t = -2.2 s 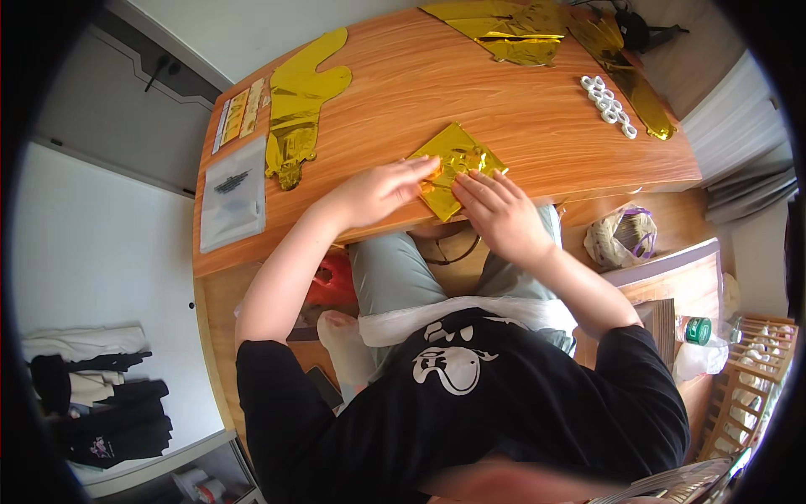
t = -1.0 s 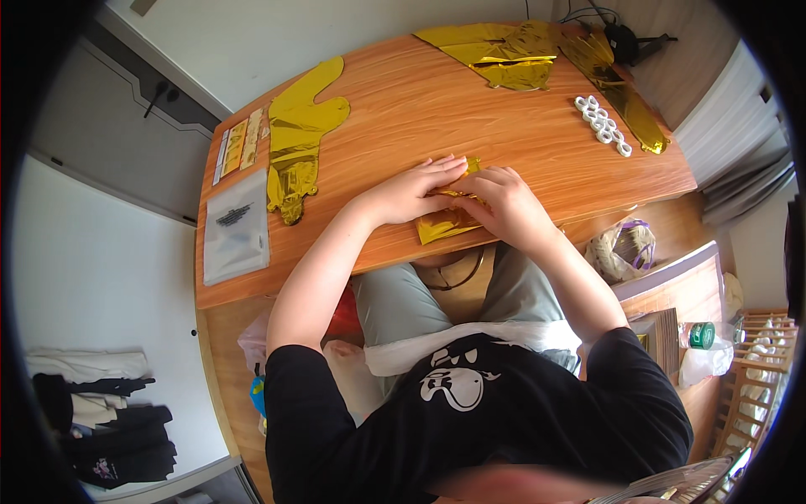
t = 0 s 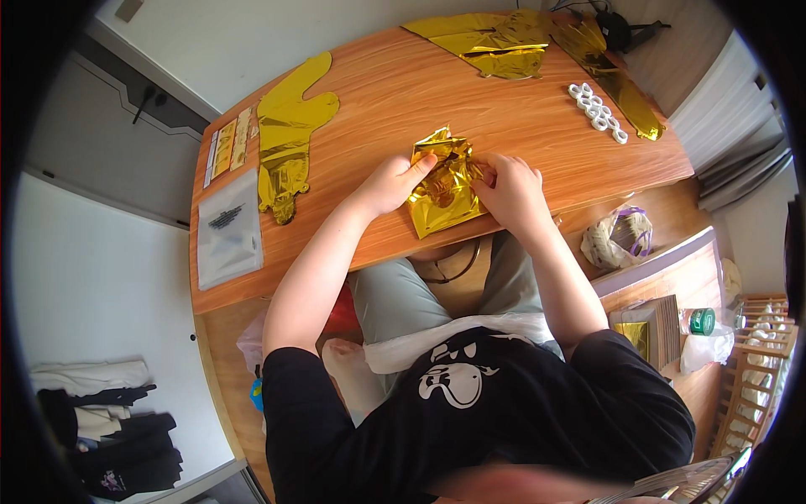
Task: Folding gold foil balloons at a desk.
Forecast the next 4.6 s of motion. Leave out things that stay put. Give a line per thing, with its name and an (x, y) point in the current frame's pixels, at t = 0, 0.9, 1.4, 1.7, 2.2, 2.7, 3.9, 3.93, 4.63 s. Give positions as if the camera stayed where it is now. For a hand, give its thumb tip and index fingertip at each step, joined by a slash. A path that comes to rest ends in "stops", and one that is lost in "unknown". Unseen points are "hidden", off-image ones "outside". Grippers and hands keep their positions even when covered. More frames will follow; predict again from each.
folded gold foil balloon: (445, 186) (439, 182) (436, 178) (437, 180) (450, 192) (449, 190) (462, 195) stops
left hand: (431, 154)/(411, 187) (427, 152)/(434, 165) (424, 145)/(437, 150) (433, 153)/(443, 159) (444, 175)/(447, 154) (447, 167)/(451, 142) (454, 198)/(458, 160) stops
right hand: (478, 185)/(480, 160) (456, 165)/(468, 135) (460, 164)/(460, 120) (460, 169)/(459, 109) (467, 186)/(477, 122) (474, 181)/(483, 127) (496, 203)/(489, 174) (497, 204)/(489, 175) (474, 256)/(479, 207)

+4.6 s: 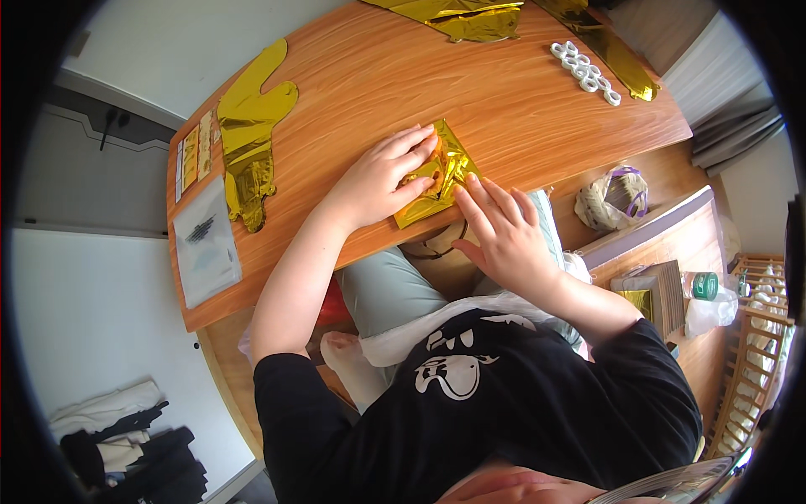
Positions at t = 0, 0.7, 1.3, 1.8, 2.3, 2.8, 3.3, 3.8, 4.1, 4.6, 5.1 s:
folded gold foil balloon: (442, 175) (443, 177) (444, 175) (442, 180) (432, 174) (422, 178) (457, 214) (481, 227) (475, 228) (538, 168) (601, 125)
gray-backed printed packaging card: (195, 154) (195, 154) (195, 154) (195, 154) (195, 154) (195, 154) (195, 154) (198, 147) (200, 143) (190, 104) (398, 137)
small white ribbon roll: (612, 98) (612, 98) (612, 98) (612, 98) (612, 98) (612, 98) (612, 98) (612, 98) (612, 98) (612, 98) (585, 132)
left hand: (428, 182)/(434, 142) (423, 182)/(436, 140) (426, 183)/(437, 142) (431, 181)/(435, 141) (424, 172)/(425, 114) (407, 147)/(413, 101) (220, 145)/(216, 136) (224, 141)/(212, 148) (217, 143)/(211, 144) (155, 150)/(141, 141) (358, 192)/(342, 160)
right hand: (461, 242)/(460, 189) (466, 245)/(466, 198) (494, 196)/(490, 174) (475, 162)/(452, 142) (466, 158)/(445, 145) (462, 203)/(437, 161) (500, 226)/(479, 202) (525, 237)/(510, 219) (521, 238)/(504, 223) (569, 191)/(572, 185) (623, 127)/(613, 114)

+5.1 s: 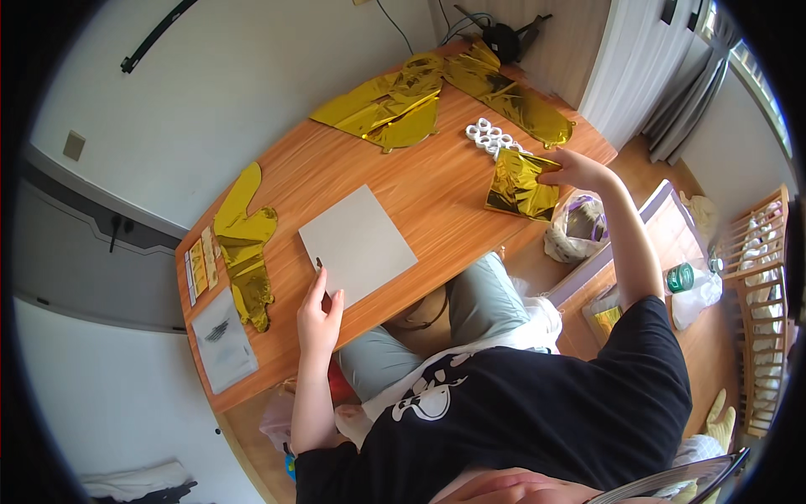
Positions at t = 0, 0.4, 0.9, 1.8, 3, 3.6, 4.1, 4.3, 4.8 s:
folded gold foil balloon: (524, 184) (493, 277) (476, 263) (365, 237) (371, 239) (374, 239) (379, 237) (371, 247) (366, 244)
small white ribbon roll: (503, 202) (482, 238) (446, 246) hidden hidden hidden hidden hidden hidden
left hand: (337, 293)/(321, 269) (361, 292)/(351, 270) (434, 254)/(436, 246) (380, 286)/(326, 246) (381, 266)/(362, 222) (379, 274)/(361, 227) (374, 279)/(369, 235) unknown
right hand: (542, 179)/(534, 169) (511, 260)/(499, 248) (497, 269)/(490, 262) (381, 244)/(387, 216) (381, 251)/(366, 210) (384, 248)/(369, 214) (374, 218)/(367, 193) (362, 252)/(345, 215) (370, 267)/(348, 228)

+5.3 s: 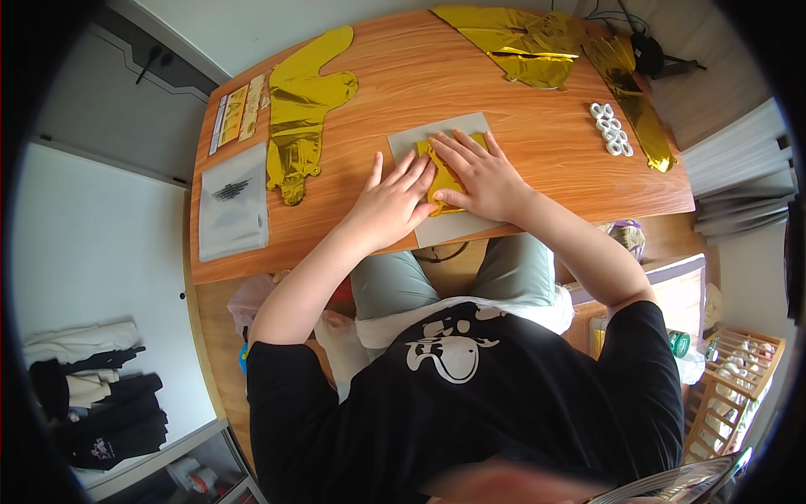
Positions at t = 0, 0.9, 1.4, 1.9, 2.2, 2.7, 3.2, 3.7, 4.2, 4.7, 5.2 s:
folded gold foil balloon: (446, 176) (472, 172) (473, 172) (473, 173) (473, 173) (474, 174) (475, 174) (475, 175) (466, 179) stops
left hand: (430, 206)/(429, 165) (480, 182)/(463, 124) stops
right hand: (434, 198)/(434, 141) (484, 145)/(490, 116) (508, 197)/(519, 182) (508, 197)/(524, 187) (512, 195)/(526, 185) (504, 199)/(515, 185) (504, 199)/(516, 182) (490, 188)/(484, 149) (490, 201)/(471, 134) (504, 206)/(473, 134) (478, 209)/(459, 137)

